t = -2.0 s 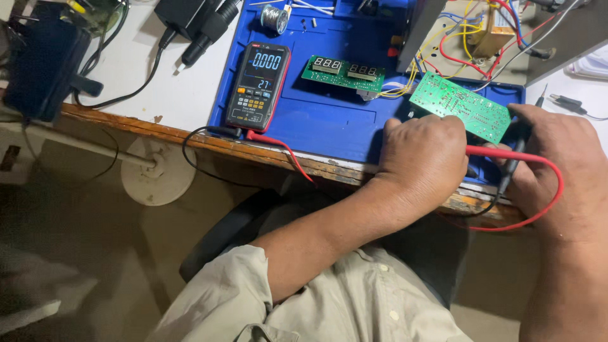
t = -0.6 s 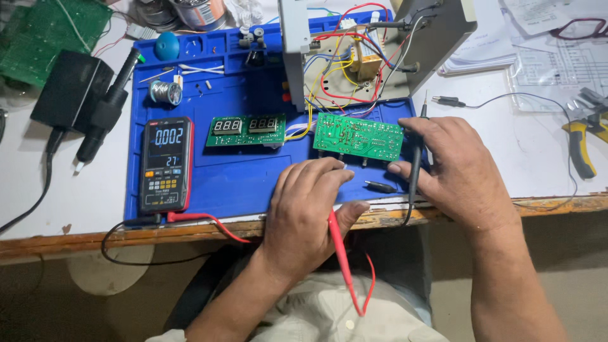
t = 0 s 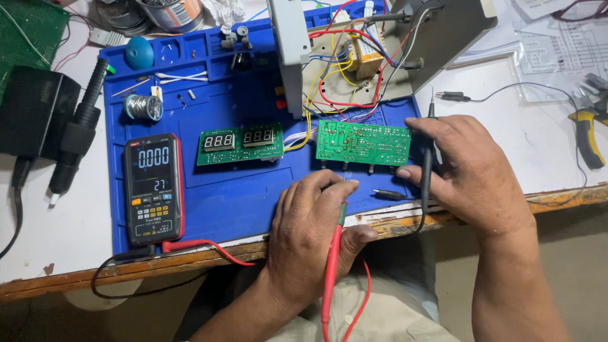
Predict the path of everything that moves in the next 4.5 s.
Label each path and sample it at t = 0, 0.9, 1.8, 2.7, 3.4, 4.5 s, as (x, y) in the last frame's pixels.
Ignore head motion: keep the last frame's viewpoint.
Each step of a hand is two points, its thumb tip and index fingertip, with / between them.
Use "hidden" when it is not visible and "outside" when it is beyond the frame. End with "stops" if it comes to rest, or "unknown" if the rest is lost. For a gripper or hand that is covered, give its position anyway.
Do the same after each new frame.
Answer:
green circuit board with knobs: (363, 143) (365, 136) (363, 131) (364, 141) (366, 145) (369, 145)
red multimeter probe: (336, 237) (327, 237) (325, 241) (324, 242) (353, 222) (301, 179)
black multimeter probe: (428, 152) (437, 157) (454, 134) (441, 158) (435, 163) (434, 160)
left hand: (371, 239)/(355, 189) (364, 225)/(353, 197) (356, 227)/(342, 210) (356, 223)/(352, 203) (372, 218)/(366, 188) (343, 175)/(333, 153)
right hand: (400, 179)/(411, 126) (409, 163)/(412, 124) (417, 135)/(422, 117) (407, 172)/(416, 128) (402, 184)/(413, 136) (406, 184)/(415, 135)

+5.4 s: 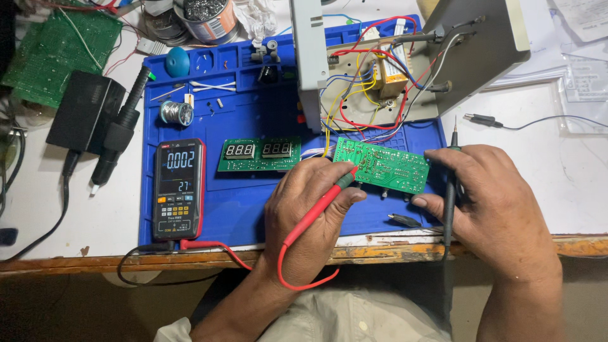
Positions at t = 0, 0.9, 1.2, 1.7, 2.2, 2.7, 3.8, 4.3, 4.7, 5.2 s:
red multimeter probe: (326, 199) (323, 200) (324, 200) (324, 202) (330, 198) (343, 194) (325, 204) (324, 204) (326, 203) (334, 201)
black multimeter probe: (451, 181) (482, 228) (477, 233) (475, 234) (472, 204) (479, 172) (471, 229) (470, 231) (470, 231) (465, 208)
left hand: (364, 200)/(352, 172) (362, 191)/(350, 174) (361, 191)/(349, 174) (361, 193)/(349, 176) (361, 193)/(346, 180) (370, 192)/(354, 184) (361, 194)/(350, 180) stops
right hand: (417, 210)/(432, 160) (457, 206)/(438, 190) (445, 211)/(451, 202) (443, 212)/(447, 203) (456, 199)/(452, 190) (481, 190)/(478, 199) (445, 212)/(447, 202) (441, 216)/(445, 206) (441, 217)/(444, 207) (450, 206)/(447, 195)

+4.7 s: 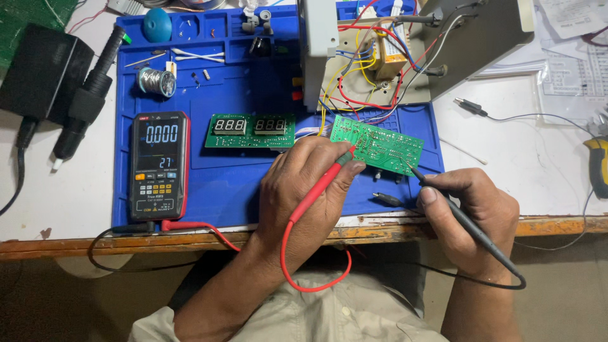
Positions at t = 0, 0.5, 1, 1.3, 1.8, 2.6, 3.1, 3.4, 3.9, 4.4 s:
red multimeter probe: (324, 181) (332, 178) (341, 177) (340, 183) (324, 182) (324, 178) (336, 172) (339, 172) (341, 174) (325, 181)
black multimeter probe: (456, 211) (450, 190) (448, 176) (464, 212) (452, 215) (450, 215) (447, 181) (446, 178) (450, 185) (450, 213)
left hand: (362, 172)/(349, 155) (365, 170)/(349, 158) (372, 170)/(354, 160) (377, 174)/(364, 158) (363, 175)/(351, 156) (365, 173)/(352, 151) (369, 174)/(356, 153) (370, 175)/(357, 150) (372, 175)/(359, 154) (364, 177)/(355, 156)
right hand: (430, 198)/(433, 188) (436, 188)/(433, 178) (446, 187)/(442, 175) (442, 197)/(445, 186) (426, 199)/(429, 191) (425, 199)/(428, 191) (439, 189)/(434, 179) (443, 187)/(437, 179) (442, 188)/(437, 179) (426, 201)/(436, 186)

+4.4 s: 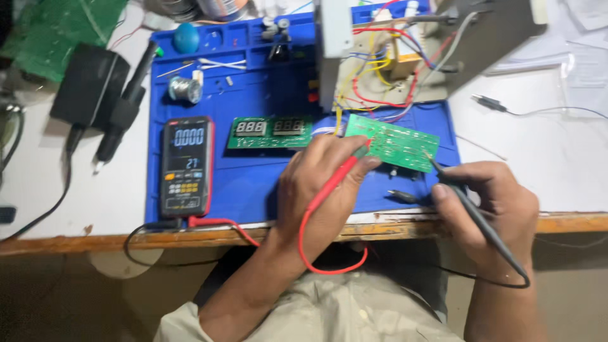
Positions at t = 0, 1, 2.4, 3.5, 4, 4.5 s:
red multimeter probe: (339, 174) (336, 175) (339, 175) (356, 174) (360, 177) (343, 254)
black multimeter probe: (467, 204) (455, 208) (456, 207) (464, 171) (471, 179) (392, 153)
left hand: (377, 168)/(367, 148) (374, 168)/(364, 149) (377, 169)/(368, 149) (385, 174)/(370, 153) (389, 175)/(374, 155) (375, 269)/(359, 190)
right hand: (442, 192)/(453, 178) (432, 196)/(432, 180) (437, 196)/(439, 181) (452, 189)/(449, 172) (450, 185)/(448, 164) (386, 239)/(376, 189)

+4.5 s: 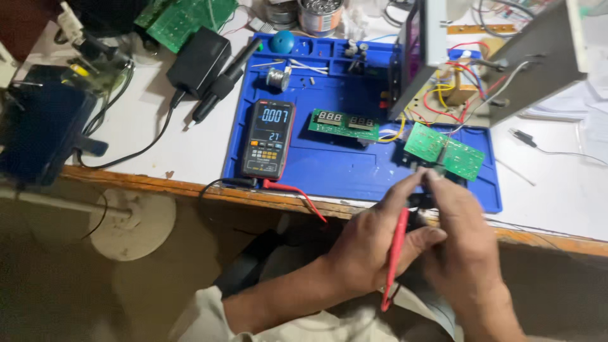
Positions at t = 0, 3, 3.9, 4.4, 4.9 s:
red multimeter probe: (399, 233) (283, 114) stops
black multimeter probe: (437, 171) (321, 94) (324, 103) stops
left hand: (438, 238)/(426, 179) outside outside outside outside
right hand: (435, 231)/(437, 183) (271, 88)/(270, 68) unknown

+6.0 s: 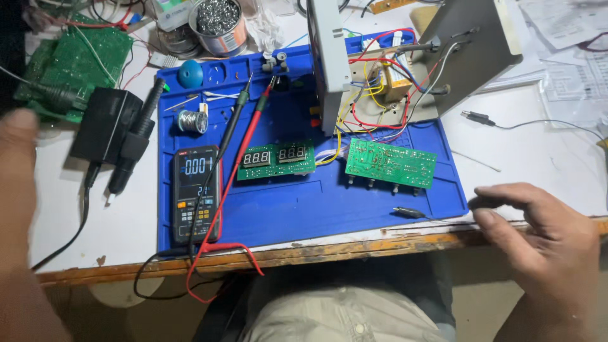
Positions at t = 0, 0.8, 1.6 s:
green circuit board with knobs: (390, 163) (398, 171) (400, 174)
right hand: (481, 218)/(485, 197) (433, 200)/(443, 154) (432, 204)/(442, 159)

